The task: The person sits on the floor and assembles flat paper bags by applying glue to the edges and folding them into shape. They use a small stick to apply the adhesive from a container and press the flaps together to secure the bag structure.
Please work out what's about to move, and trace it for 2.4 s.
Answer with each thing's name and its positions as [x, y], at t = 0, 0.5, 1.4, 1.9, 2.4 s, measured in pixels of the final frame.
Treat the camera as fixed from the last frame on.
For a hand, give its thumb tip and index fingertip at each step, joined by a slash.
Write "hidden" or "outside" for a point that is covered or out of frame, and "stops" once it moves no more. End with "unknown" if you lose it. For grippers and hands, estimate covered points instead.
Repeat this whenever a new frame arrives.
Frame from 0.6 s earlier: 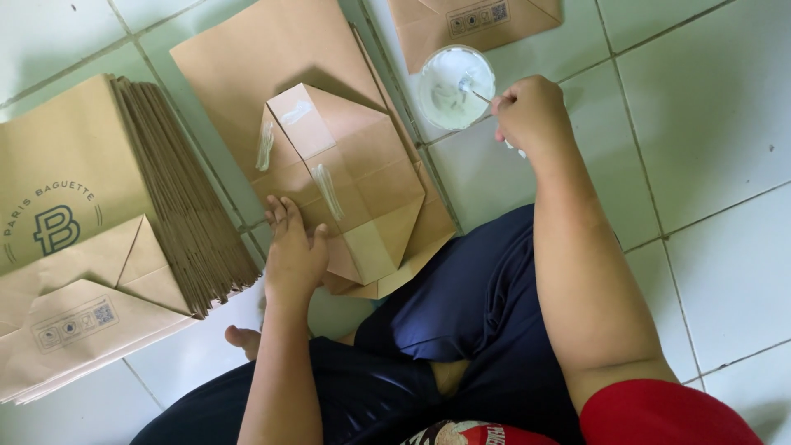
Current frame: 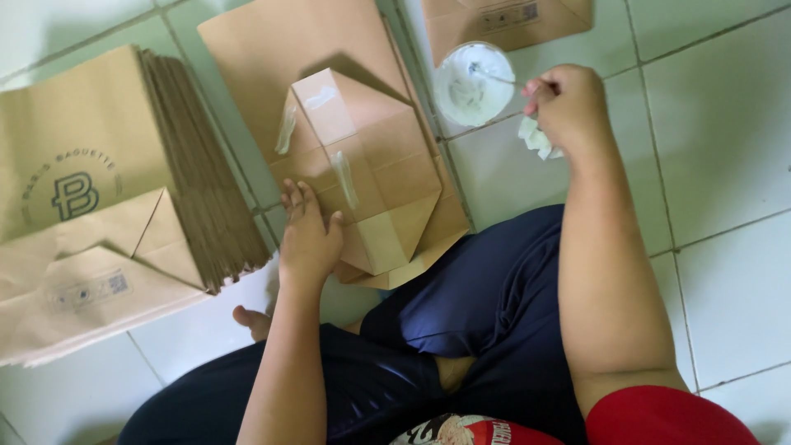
small wooden glue applicator stick: [496, 77] [392, 94] [371, 92] [411, 105] [379, 98]
right hand: [538, 83]/[523, 95] [429, 95]/[422, 99] [410, 91]/[402, 101] [441, 98]/[437, 107] [407, 91]/[407, 105]

